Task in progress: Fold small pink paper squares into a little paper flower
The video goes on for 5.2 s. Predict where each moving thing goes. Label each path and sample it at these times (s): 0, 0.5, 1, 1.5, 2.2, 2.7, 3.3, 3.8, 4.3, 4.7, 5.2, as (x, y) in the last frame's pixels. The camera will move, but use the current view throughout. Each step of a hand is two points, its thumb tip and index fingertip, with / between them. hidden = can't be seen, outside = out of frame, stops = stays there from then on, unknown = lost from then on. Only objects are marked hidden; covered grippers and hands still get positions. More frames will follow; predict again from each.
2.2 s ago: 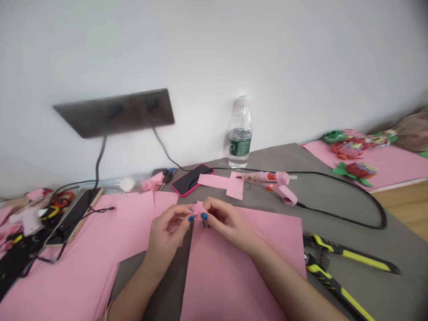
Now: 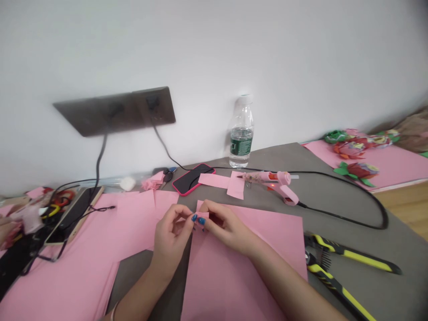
small folded pink paper: (201, 218) (201, 217) (202, 221) (201, 223) (201, 220) (193, 217) (193, 223) (194, 224) (193, 226) (192, 225) (195, 214)
left hand: (193, 214)/(192, 218) (195, 212)/(197, 217) (199, 215)/(198, 224) (200, 216)/(199, 235) (200, 215)/(201, 235) (199, 211)/(203, 228) (199, 215)/(194, 235) (199, 216)/(196, 239) (198, 216)/(192, 240) (200, 215)/(195, 237) (198, 214)/(204, 226)
right hand: (198, 216)/(206, 227) (199, 215)/(205, 225) (199, 215)/(205, 228) (197, 216)/(205, 228) (200, 210)/(210, 222) (202, 214)/(203, 219) (198, 223)/(197, 227) (198, 226)/(201, 228) (198, 221)/(197, 228) (197, 220)/(196, 226) (199, 215)/(202, 221)

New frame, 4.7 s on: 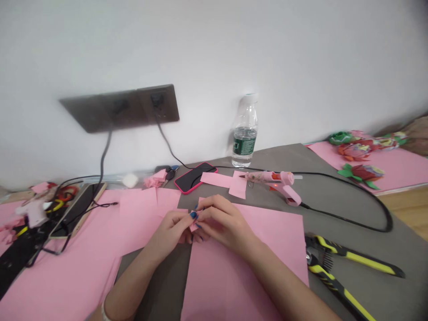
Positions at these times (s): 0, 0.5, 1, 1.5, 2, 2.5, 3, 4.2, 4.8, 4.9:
small folded pink paper: (194, 223) (197, 212) (200, 213) (200, 212) (201, 213) (201, 214) (200, 216) (197, 216) (202, 213) (202, 212)
left hand: (202, 213)/(197, 234) (200, 212)/(206, 224) (200, 215)/(208, 223) (199, 213)/(208, 225) (198, 214)/(197, 233) (200, 214)/(197, 236) (205, 216)/(199, 236) (200, 215)/(199, 233) (200, 212)/(200, 219) (199, 211)/(199, 218)
right hand: (199, 218)/(198, 224) (201, 212)/(204, 219) (204, 210)/(206, 212) (201, 214)/(201, 211) (200, 215)/(201, 218) (201, 212)/(204, 220) (201, 208)/(206, 218) (199, 219)/(206, 223) (208, 208)/(207, 215) (209, 206)/(205, 209)

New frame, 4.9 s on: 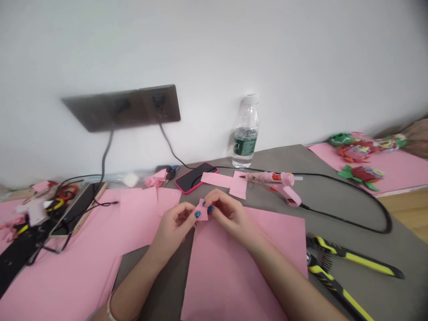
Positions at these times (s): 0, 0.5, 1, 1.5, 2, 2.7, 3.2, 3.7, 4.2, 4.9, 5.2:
small folded pink paper: (202, 212) (201, 215) (203, 218) (204, 215) (198, 211) (197, 210) (198, 215) stops
left hand: (199, 211)/(200, 218) (198, 213)/(202, 214) (203, 217)/(205, 219) (204, 216)/(203, 223) (196, 207)/(198, 219) (199, 208)/(202, 216) (199, 210)/(198, 224) (198, 209)/(194, 225) (200, 214)/(198, 229) stops
right hand: (209, 206)/(206, 209) (206, 207)/(198, 207) (206, 208)/(197, 214) (206, 206)/(202, 207) (202, 213)/(197, 210) (206, 207)/(200, 212) (204, 209)/(202, 216) (202, 213)/(197, 217) (205, 212)/(205, 219) (201, 211)/(201, 215) (203, 211)/(205, 221)

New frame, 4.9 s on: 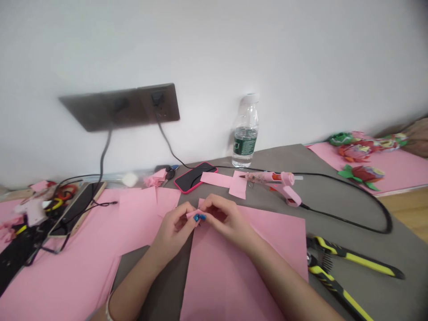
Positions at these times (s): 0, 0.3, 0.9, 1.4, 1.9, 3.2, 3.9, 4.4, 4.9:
small folded pink paper: (197, 217) (197, 218) (200, 217) (201, 209) (200, 211) (202, 208) (203, 211) stops
left hand: (200, 214)/(195, 226) (202, 214)/(196, 229) (198, 211)/(197, 225) (198, 216)/(195, 214) (198, 217)/(197, 216) (197, 212)/(200, 215) (197, 216)/(199, 218) (197, 212)/(193, 214) (197, 212)/(194, 217)
right hand: (200, 211)/(201, 215) (202, 211)/(204, 221) (202, 210)/(207, 220) (203, 206)/(212, 218) (201, 210)/(210, 222) stops

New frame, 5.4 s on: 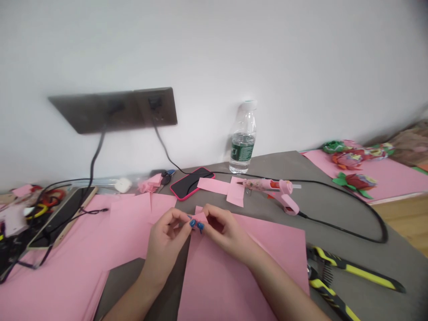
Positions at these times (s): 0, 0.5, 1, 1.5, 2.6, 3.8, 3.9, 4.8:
left hand: (193, 221)/(190, 225) (196, 221)/(192, 225) (198, 223)/(198, 221) (198, 222)/(198, 223) (193, 219)/(192, 221) (196, 219)/(186, 221) (196, 218)/(185, 220) (198, 220)/(189, 220)

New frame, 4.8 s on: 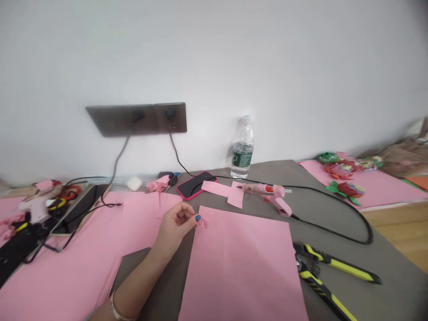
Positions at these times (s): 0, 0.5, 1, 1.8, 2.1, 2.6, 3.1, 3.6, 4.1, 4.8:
small folded pink paper: (202, 222) (202, 220) (200, 217) (198, 212) (199, 216) (196, 210) stops
left hand: (202, 215)/(194, 216) (203, 216)/(193, 217) (198, 210)/(191, 212) (203, 214)/(198, 210) (203, 211)/(199, 222) (196, 204)/(196, 215) (201, 212)/(198, 217) (201, 213)/(196, 220) (201, 215)/(194, 221) (203, 216)/(200, 222)

